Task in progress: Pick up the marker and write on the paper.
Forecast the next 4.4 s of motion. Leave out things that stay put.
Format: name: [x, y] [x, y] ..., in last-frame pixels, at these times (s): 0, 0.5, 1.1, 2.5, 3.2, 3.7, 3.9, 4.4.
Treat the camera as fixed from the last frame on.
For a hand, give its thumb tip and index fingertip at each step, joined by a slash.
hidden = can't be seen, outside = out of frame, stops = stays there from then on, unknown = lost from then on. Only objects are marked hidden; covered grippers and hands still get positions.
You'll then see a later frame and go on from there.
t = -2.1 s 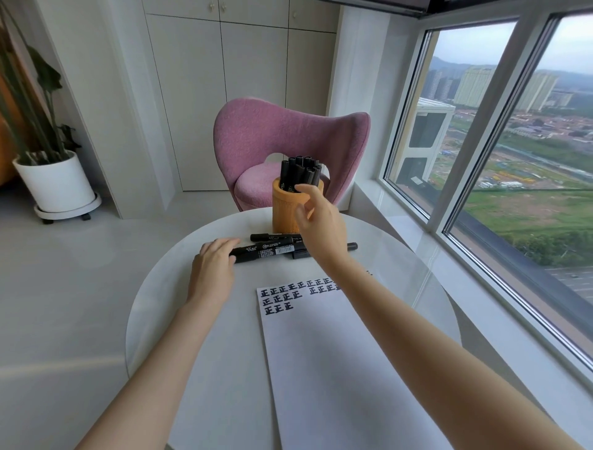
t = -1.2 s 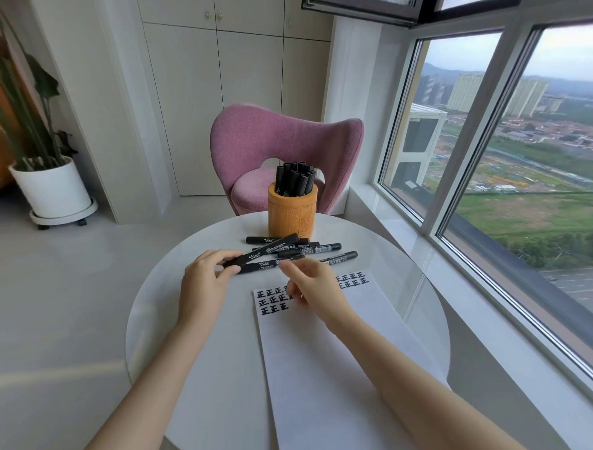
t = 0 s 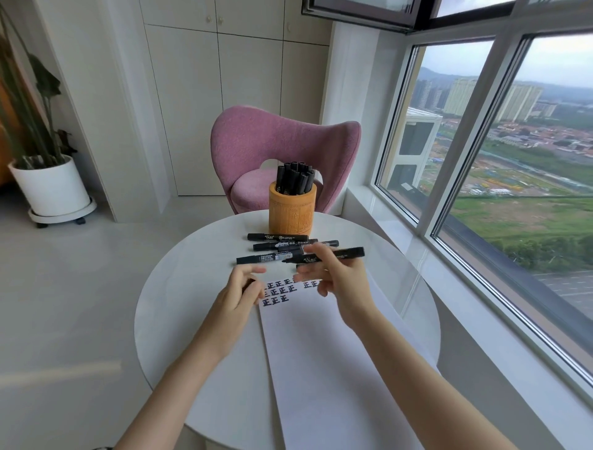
black marker: [324, 256] [323, 271] [322, 274] stops
black marker cap: [248, 286] [267, 314] stops
left hand: [262, 281]/[268, 273] [284, 320]/[287, 304] [284, 320]/[281, 311] stops
right hand: [312, 247]/[305, 253] [304, 267]/[321, 278] [307, 273]/[314, 279] [306, 276]/[317, 281] stops

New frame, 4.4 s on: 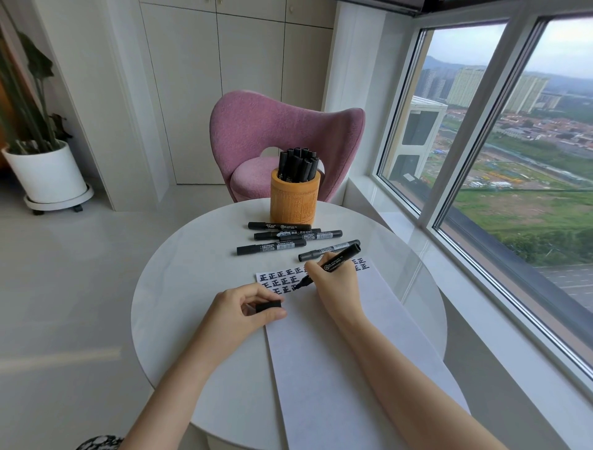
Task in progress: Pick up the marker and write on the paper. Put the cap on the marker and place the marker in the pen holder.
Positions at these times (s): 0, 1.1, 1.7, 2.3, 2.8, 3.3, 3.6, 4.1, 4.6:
black marker: [327, 266] [333, 264] [335, 259] [321, 266] [316, 260] [290, 259] [306, 215] [309, 148] [299, 164]
black marker cap: [268, 305] [268, 306] [261, 286] [278, 285] [272, 275] [261, 259] [308, 188] [320, 126] [305, 152]
left hand: [286, 312]/[283, 301] [286, 312]/[283, 302] [275, 289]/[276, 283] [293, 290]/[284, 282] [290, 276]/[292, 263] [278, 247]/[276, 261] [285, 252]/[286, 259] [283, 255]/[285, 261] [289, 250]/[291, 251]
right hand: [311, 266]/[322, 273] [317, 264]/[328, 272] [312, 251]/[332, 261] [294, 265]/[315, 276] [285, 244]/[316, 273] [279, 266]/[281, 255] [299, 209]/[308, 203] [311, 148]/[324, 121] [304, 162]/[301, 145]

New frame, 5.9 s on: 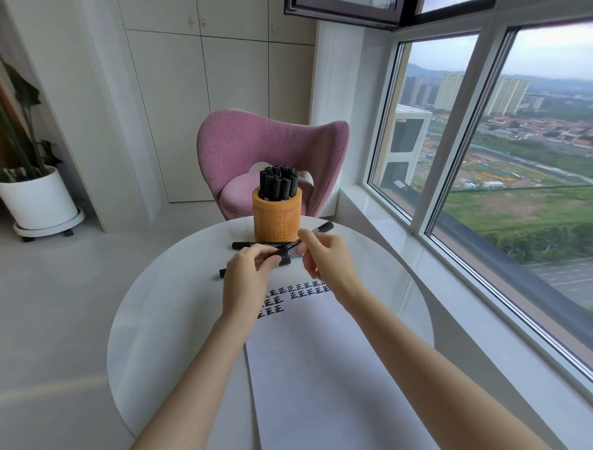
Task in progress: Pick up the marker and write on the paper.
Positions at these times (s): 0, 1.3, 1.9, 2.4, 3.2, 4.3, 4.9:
black marker: [298, 242] [304, 267] [316, 276] [314, 280] stops
black marker cap: hidden [272, 287] [253, 322] stops
left hand: [277, 255]/[277, 249] [281, 280]/[279, 300] [270, 327]/[266, 318] stops
right hand: [298, 234]/[300, 255] [281, 266]/[297, 282] [291, 272]/[308, 288] [296, 281]/[308, 292] stops

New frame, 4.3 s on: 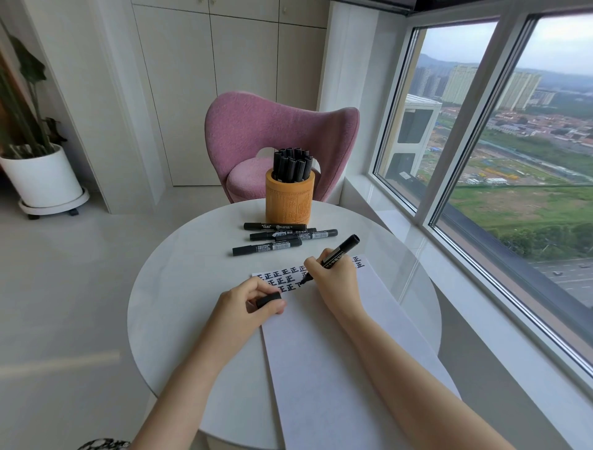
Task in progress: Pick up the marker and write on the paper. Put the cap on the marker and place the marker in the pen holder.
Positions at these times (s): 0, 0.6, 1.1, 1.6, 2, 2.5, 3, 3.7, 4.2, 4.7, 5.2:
black marker: [330, 259] [329, 261] [327, 261] [327, 261] [329, 259] [335, 258] [343, 251] [318, 261] [314, 261] [287, 246] [303, 190]
black marker cap: [269, 299] [269, 298] [268, 298] [268, 299] [268, 298] [269, 299] [266, 289] [276, 280] [272, 276] [256, 251] [313, 164]
left hand: [282, 302]/[279, 295] [281, 303]/[278, 295] [281, 302]/[278, 295] [281, 302]/[278, 295] [283, 302]/[280, 295] [283, 303]/[280, 295] [279, 293]/[279, 285] [290, 284]/[284, 275] [290, 281]/[287, 271] [272, 244]/[270, 248] [262, 240]/[264, 240]
right hand: [311, 263]/[324, 271] [310, 262]/[324, 271] [306, 263]/[322, 272] [305, 264]/[320, 273] [309, 265]/[321, 272] [315, 262]/[324, 268] [319, 234]/[325, 252] [295, 257]/[314, 268] [290, 258]/[315, 271] [287, 251]/[291, 243] [303, 181]/[316, 159]

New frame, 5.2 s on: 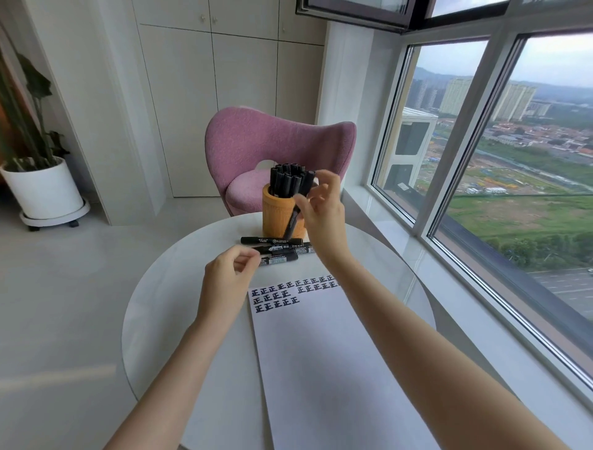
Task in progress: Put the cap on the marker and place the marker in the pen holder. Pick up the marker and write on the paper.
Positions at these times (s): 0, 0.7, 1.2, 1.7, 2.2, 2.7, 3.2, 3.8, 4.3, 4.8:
black marker: [298, 206] [289, 171] [285, 181] hidden hidden hidden hidden hidden hidden hidden
black marker: [270, 260] [270, 260] [265, 260] [263, 243] [300, 257] [305, 262] [327, 255] [335, 274] [334, 276] [331, 276]
black marker cap: [308, 181] [292, 158] hidden hidden hidden hidden hidden hidden hidden hidden
black marker cap: hidden [240, 265] [242, 265] [238, 253] [274, 277] [278, 282] [259, 292] [272, 318] stops
left hand: [257, 256]/[260, 255] [244, 265]/[247, 251] [246, 268]/[249, 256] [247, 252]/[251, 246] [286, 272]/[287, 267] [293, 274]/[290, 295] [269, 286]/[279, 282] [291, 324]/[296, 314] stops
right hand: [298, 197]/[310, 177] [289, 169]/[290, 152] [287, 186]/[284, 173] [297, 204]/[297, 235] [289, 250]/[297, 258] [294, 262]/[311, 266] [321, 241]/[308, 251] [319, 274]/[328, 279] stops

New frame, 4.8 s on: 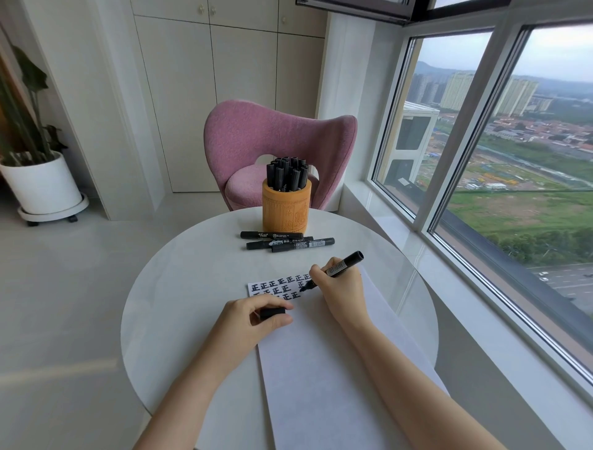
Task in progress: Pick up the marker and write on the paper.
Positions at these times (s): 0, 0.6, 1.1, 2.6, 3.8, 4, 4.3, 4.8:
black marker cap: [272, 313] [272, 313] [272, 313] [272, 313] [272, 313] [272, 313] [272, 311] [264, 292]
left hand: [291, 318]/[294, 307] [292, 318]/[295, 308] [291, 318]/[294, 308] [290, 318]/[293, 308] [290, 320]/[293, 308] [290, 319]/[293, 309] [291, 316]/[289, 301] [277, 290]/[274, 288]

